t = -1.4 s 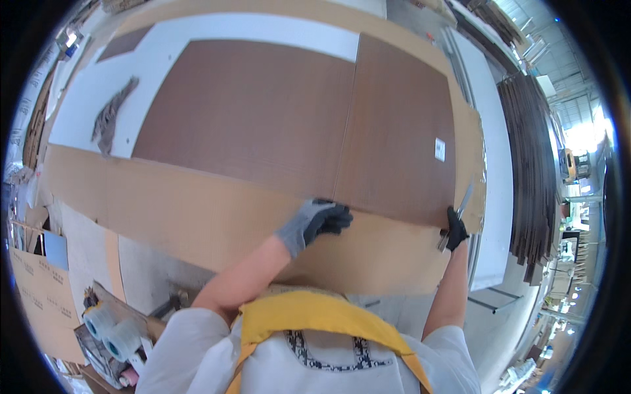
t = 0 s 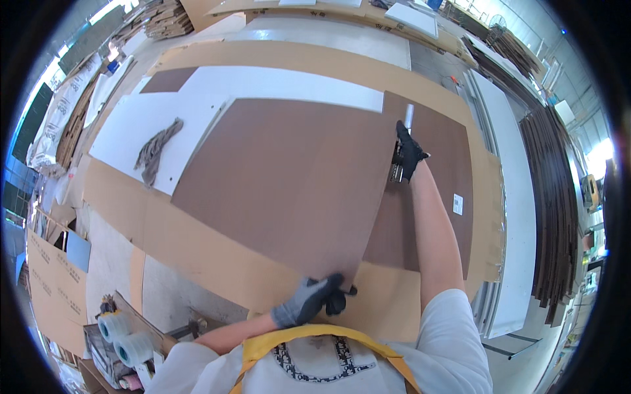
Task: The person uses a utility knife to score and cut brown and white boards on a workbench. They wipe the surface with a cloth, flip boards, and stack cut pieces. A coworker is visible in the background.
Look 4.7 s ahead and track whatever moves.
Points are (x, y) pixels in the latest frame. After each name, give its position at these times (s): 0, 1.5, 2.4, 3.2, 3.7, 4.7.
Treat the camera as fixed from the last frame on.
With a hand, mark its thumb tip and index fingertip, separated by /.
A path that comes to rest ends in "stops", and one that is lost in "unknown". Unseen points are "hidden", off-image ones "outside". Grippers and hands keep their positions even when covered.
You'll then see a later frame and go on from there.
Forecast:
large brown panel: (286, 177) (307, 157) (293, 161) (297, 157) (301, 160) (293, 155)
brown panel with label: (434, 182) (434, 182) (412, 184) (407, 192) (403, 193) (414, 176)
utility knife and scraper tools: (402, 146) (454, 254) (460, 244) (460, 251) (445, 275) (369, 262)
left hand: (338, 275)/(350, 285) (216, 192)/(214, 183) (242, 163)/(228, 139) (340, 259)/(359, 230) (347, 254)/(367, 226) (245, 218)/(247, 185)
right hand: (398, 131)/(391, 135) (441, 241)/(441, 238) (461, 215)/(462, 231) (455, 246)/(456, 255) (447, 261)/(441, 269) (357, 261)/(369, 246)

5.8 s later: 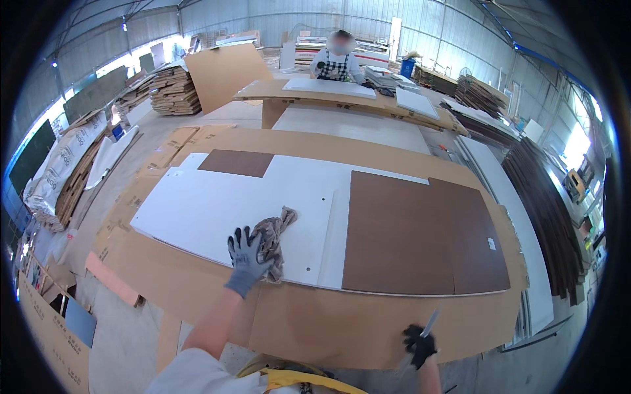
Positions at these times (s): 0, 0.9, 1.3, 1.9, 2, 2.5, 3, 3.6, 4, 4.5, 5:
utility knife and scraper tools: (421, 340) (308, 357) (374, 386) outside outside outside outside outside outside outside outside
gray-brown cloth rag: (273, 239) (309, 328) (327, 367) outside outside outside outside outside (299, 378) (275, 389) outside
left hand: (279, 259)/(267, 232) (287, 348)/(296, 350) (283, 348)/(302, 335) (250, 335)/(266, 323) (253, 333)/(266, 322) (253, 329)/(263, 328) (256, 343)/(264, 343) (291, 367)/(297, 364) (263, 343)/(268, 342) (259, 336)/(263, 332) (273, 348)/(272, 346)
right hand: (412, 331)/(412, 329) (294, 356)/(306, 351) (341, 379)/(359, 378) (330, 385)/(342, 387) (331, 392)/outside outside outside outside outside outside outside

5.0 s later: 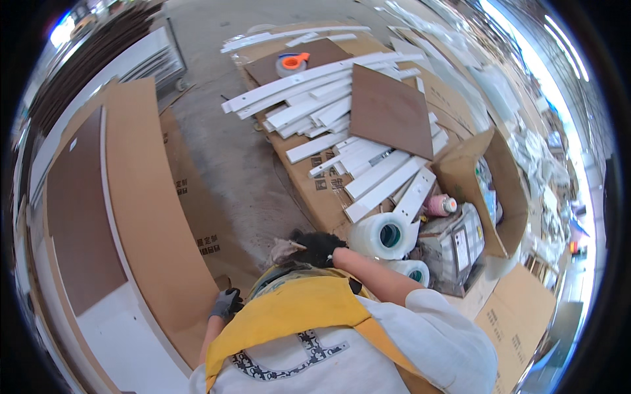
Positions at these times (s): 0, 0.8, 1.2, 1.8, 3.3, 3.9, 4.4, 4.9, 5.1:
utility knife and scraper tools: (311, 251) (420, 198) (413, 215) (401, 182) (175, 283) outside outside (197, 369) (175, 356)
gray-brown cloth rag: (283, 252) (352, 153) stops
small white board with holes and label: (415, 195) (414, 198) (408, 198) (333, 145) outside outside stops
short narrow white strip: hidden hidden hidden (416, 177) (135, 291) outside outside (182, 370) (165, 361)
large white panel with holes: (133, 350) (133, 350) (133, 350) (133, 350) (133, 350) outside outside outside outside
left hand: (239, 290)/(240, 292) (235, 278)/(234, 274) (235, 273)/(231, 268) (318, 161)/(316, 163) outside outside outside outside outside
right hand: (294, 256)/(298, 249) (410, 197)/(416, 200) (405, 208)/(413, 212) (393, 176)/(390, 177) (168, 298)/(152, 281) outside outside (194, 376)/(191, 365) (176, 366)/(171, 355)

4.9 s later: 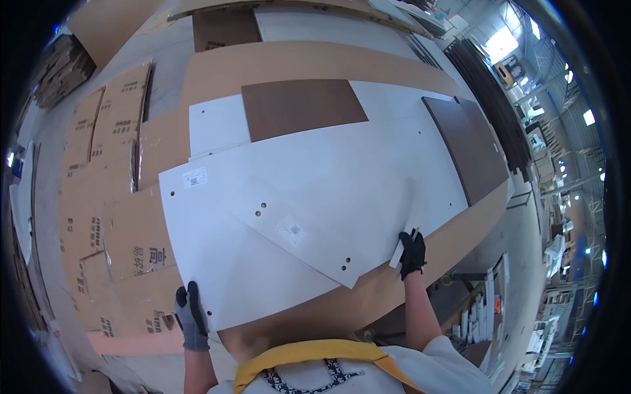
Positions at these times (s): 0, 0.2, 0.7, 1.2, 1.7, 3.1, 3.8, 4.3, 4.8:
utility knife and scraper tools: (413, 244) (410, 217) (401, 173) (408, 170) (411, 170) (443, 344) (425, 374) (433, 367) (428, 384)
short narrow white strip: (406, 222) (401, 196) (395, 158) (401, 157) (404, 161) (490, 349) (478, 360) (496, 353) (496, 353)
large white panel with holes: (301, 217) (313, 191) (312, 157) (314, 149) (315, 152) (287, 82) stops
small square brown panel: (477, 355) (477, 355) (477, 355) (477, 355) (477, 355) (477, 355) (477, 355) (476, 362) (467, 370)
left hand: (190, 284)/(193, 288) (191, 251)/(195, 261) (188, 189)/(191, 192) (199, 193)/(183, 178) (213, 190)/(192, 173) (427, 325)/(437, 313) (452, 286)/(455, 279) (475, 281)/(478, 277) (475, 298)/(476, 298)
right hand: (401, 233)/(405, 233) (396, 208)/(401, 206) (389, 162)/(393, 172) (397, 161)/(399, 170) (401, 161)/(406, 170) (459, 335)/(448, 335) (433, 372)/(432, 369) (441, 366)/(437, 365) (435, 385)/(432, 385)

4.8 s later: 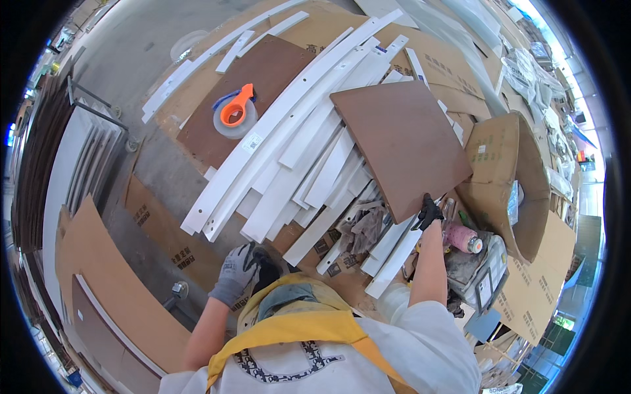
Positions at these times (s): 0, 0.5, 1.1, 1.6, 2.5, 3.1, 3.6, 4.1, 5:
utility knife and scraper tools: (422, 217) (394, 220) (351, 211) (385, 250) (415, 229) (366, 266) (398, 271) (323, 296) (152, 319)
small square brown panel: (404, 146) (391, 143) (377, 132) (339, 106) (350, 110) stops
pair of long white slats: (402, 246) (402, 246) (402, 246) (402, 246) (419, 210) (388, 246) (376, 277) (291, 268) (147, 308)
left hand: (255, 262)/(252, 244) (261, 255)/(260, 237) (314, 157)/(318, 163) (246, 84)/(253, 87) (278, 245)/(279, 235) (322, 317)/(316, 297) (304, 367)/(295, 342) (293, 376)/(281, 360) (190, 363)/(192, 363)
right hand: (424, 192)/(423, 200) (400, 193)/(400, 195) (365, 177)/(363, 182) (389, 234)/(387, 233) (400, 233)/(419, 233) (357, 252)/(351, 248) (409, 247)/(382, 233) (302, 273)/(283, 259) (128, 316)/(136, 311)

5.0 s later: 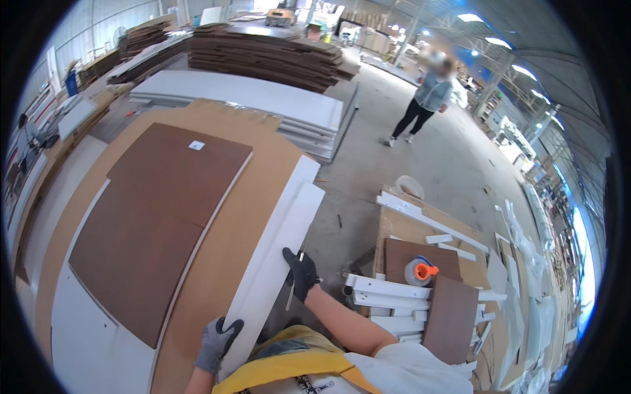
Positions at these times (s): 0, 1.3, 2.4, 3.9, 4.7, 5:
utility knife and scraper tools: (295, 281) (228, 209) (314, 194) (256, 164) (279, 177) (280, 173)
pair of long white slats: (271, 261) (173, 229) (168, 237) stops
small brown touch-up crayon: hidden hidden (258, 161) (247, 173) (249, 182) (253, 196)
left hand: (235, 323)/(228, 323) (149, 262)/(140, 248) (267, 158)/(265, 158) (248, 173)/(245, 168) (249, 180)/(254, 179) (253, 193)/(259, 194)
right hand: (285, 251)/(288, 258) (215, 204)/(215, 209) (300, 205)/(296, 202) (262, 170)/(251, 162) (254, 160)/(254, 166) (253, 157)/(254, 164)

